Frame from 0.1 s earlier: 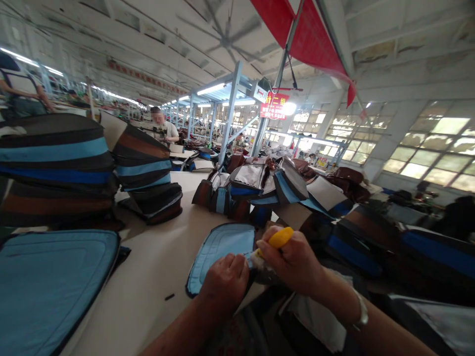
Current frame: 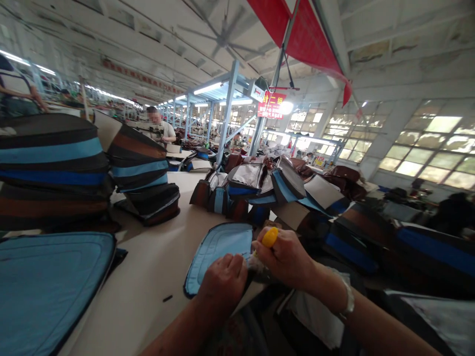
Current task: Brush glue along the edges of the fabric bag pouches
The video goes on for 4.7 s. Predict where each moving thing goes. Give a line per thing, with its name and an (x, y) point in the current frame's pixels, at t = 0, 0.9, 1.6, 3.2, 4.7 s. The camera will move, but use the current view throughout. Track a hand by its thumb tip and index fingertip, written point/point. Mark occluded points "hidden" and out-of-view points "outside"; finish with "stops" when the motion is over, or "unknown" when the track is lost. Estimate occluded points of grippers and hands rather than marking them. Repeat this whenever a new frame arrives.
yellow-handled glue brush: (264, 245) hidden (237, 234) hidden (216, 260)
pouch with light blue and brown stripe: (221, 259) hidden (202, 283) (189, 261) (181, 278)

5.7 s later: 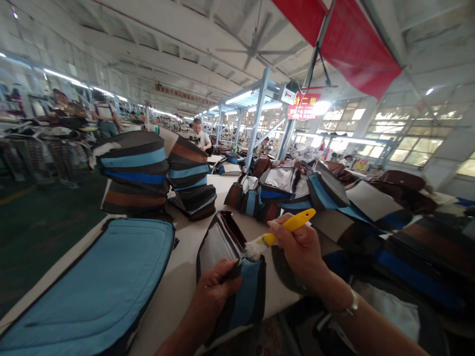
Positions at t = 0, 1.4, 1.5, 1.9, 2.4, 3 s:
yellow-handled glue brush: (281, 232) (300, 242) (290, 248) (264, 289) (277, 246) (263, 221)
pouch with light blue and brown stripe: (230, 272) (230, 281) (232, 280) (238, 279) (234, 288) (245, 291)
left hand: (243, 280)/(248, 269) (226, 271)/(232, 256) (226, 267)/(233, 253) (216, 250)/(215, 243) (210, 252)/(217, 237) (223, 258)/(231, 243)
right hand: (269, 228)/(269, 239) (287, 241)/(284, 240) (301, 241)/(294, 245) (278, 264)/(273, 278) (285, 235)/(277, 241) (258, 206)/(259, 219)

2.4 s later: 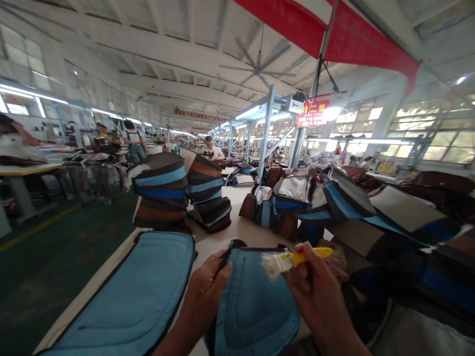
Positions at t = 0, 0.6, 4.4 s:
yellow-handled glue brush: (295, 259) (280, 234) (413, 317)
pouch with light blue and brown stripe: (256, 299) (266, 301) (309, 178)
pouch with royal blue stripe: (134, 292) (134, 292) (230, 277)
left hand: (231, 263)/(236, 249) (243, 269)/(249, 255) (230, 312)/(230, 297)
right hand: (303, 248)/(295, 254) (274, 218)/(275, 232) (398, 300)/(388, 294)

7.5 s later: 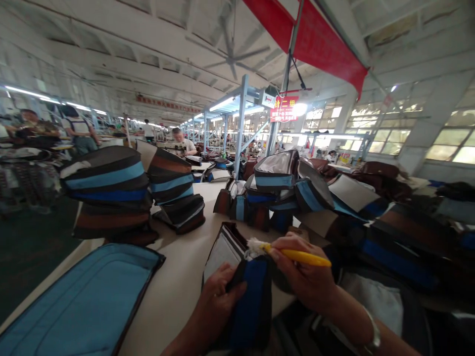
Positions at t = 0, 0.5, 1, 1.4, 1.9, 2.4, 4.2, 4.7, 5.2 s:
yellow-handled glue brush: (288, 254) (297, 264) (280, 256) (267, 254) (273, 296) (251, 289) (322, 275) (284, 260) (255, 284)
pouch with royal blue stripe: (237, 282) (239, 285) (236, 283) (237, 281) (237, 291) (230, 285) (218, 285) (221, 283) (218, 298)
left hand: (249, 281)/(253, 277) (246, 278)/(251, 278) (248, 302)/(259, 283) (258, 308)/(267, 298) (214, 276)/(215, 260) (216, 287)/(212, 276) (213, 321)/(206, 289) (235, 290)/(236, 299) (236, 294)/(232, 303)
right hand: (276, 252)/(275, 252) (288, 264)/(285, 263) (272, 255)/(276, 263) (264, 260)/(271, 265) (281, 267)/(281, 277) (259, 264)/(257, 276) (322, 266)/(321, 275) (274, 256)/(273, 258) (253, 284)/(250, 284)

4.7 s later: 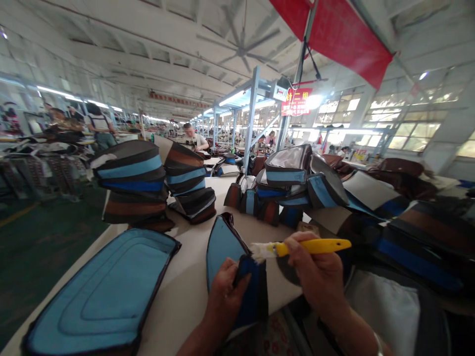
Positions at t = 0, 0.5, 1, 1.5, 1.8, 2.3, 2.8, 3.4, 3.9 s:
yellow-handled glue brush: (298, 248) (270, 267) (303, 258) (302, 228) (278, 248) (266, 259) (320, 236) (279, 261) (243, 231)
pouch with royal blue stripe: (235, 267) (233, 280) (236, 280) (234, 270) (231, 264) (231, 264) (236, 271) (233, 269) (236, 292)
left hand: (248, 274)/(249, 282) (250, 277)/(246, 285) (250, 278)/(246, 285) (250, 280)/(255, 267) (253, 277)/(257, 273) (260, 280)/(261, 283) (215, 261)/(216, 258) (211, 283)/(209, 269) (221, 271)/(224, 261)
right hand: (289, 244)/(287, 246) (268, 267)/(266, 267) (284, 259)/(286, 266) (289, 224)/(291, 232) (270, 244)/(279, 256) (261, 252)/(268, 261) (312, 230)/(311, 228) (276, 251)/(278, 258) (239, 222)/(243, 231)

